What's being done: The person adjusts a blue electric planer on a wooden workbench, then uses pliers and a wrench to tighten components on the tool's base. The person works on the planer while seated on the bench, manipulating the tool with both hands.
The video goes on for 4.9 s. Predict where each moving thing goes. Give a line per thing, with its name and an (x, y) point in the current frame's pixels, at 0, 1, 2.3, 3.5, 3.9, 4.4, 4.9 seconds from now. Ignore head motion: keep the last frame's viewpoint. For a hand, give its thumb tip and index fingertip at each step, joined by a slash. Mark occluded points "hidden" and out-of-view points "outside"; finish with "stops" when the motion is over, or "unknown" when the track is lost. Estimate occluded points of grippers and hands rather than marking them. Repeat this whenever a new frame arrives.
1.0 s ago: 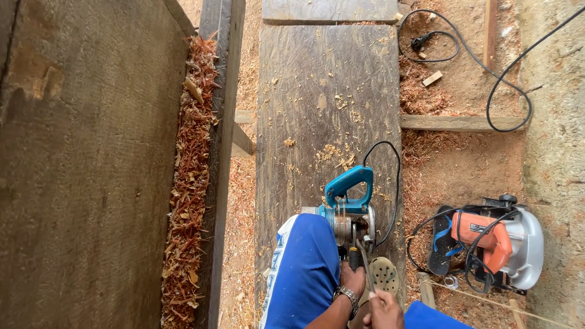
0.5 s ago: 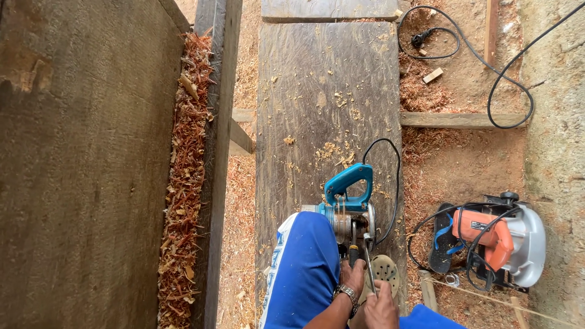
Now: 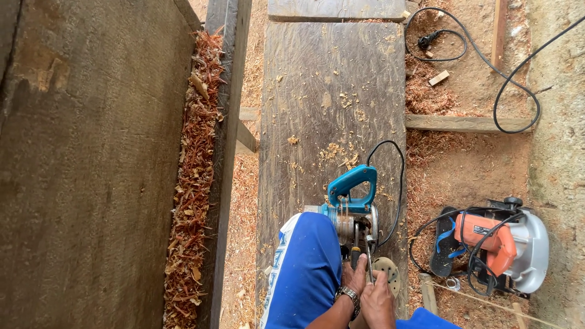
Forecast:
metal tool with gray and yellow grip: (355, 256) (355, 257) (356, 262) (361, 251) (371, 253) (374, 250) (356, 263)
metal wrench: (369, 264) (370, 253) (368, 259) (367, 277) (359, 276) (342, 287) hidden
left hand: (365, 253)/(354, 264) (374, 255)/(348, 268) (375, 266)/(365, 277) (372, 259)/(360, 265) (377, 231)/(367, 234) (357, 260)/(371, 232) (363, 275)/(348, 256)
right hand: (371, 282)/(375, 272) (378, 260)/(363, 283) (365, 266)/(365, 295) (370, 280)/(368, 286) (355, 292)/(356, 290) (350, 300)/(350, 296) (376, 230)/(374, 235)

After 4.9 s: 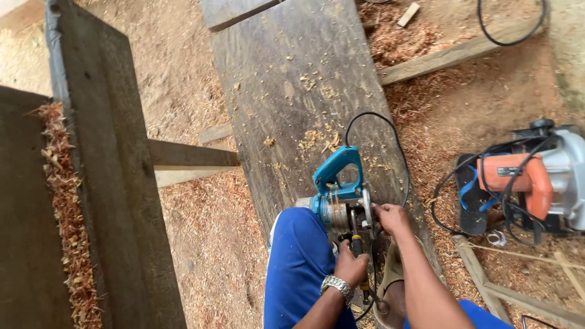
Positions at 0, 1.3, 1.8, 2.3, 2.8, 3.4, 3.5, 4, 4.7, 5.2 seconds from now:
small dark router bit: hidden hidden hidden hidden hidden hidden hidden hidden (377, 216) (387, 209)
left hand: (365, 259)/(349, 241) (366, 260)/(352, 250) (366, 260)/(352, 250) (365, 260)/(351, 250) (363, 256)/(352, 252) (365, 263)/(357, 257) (364, 264)/(357, 258) (362, 265)/(356, 259) stops
right hand: (374, 206)/(376, 210) (375, 207)/(374, 210) (373, 208)/(372, 208) (372, 206)/(371, 206) (374, 205)/(373, 210) (373, 206)/(371, 207) (373, 206)/(372, 209) (373, 206)/(373, 210) (375, 207)/(374, 211) (387, 201)/(386, 204)

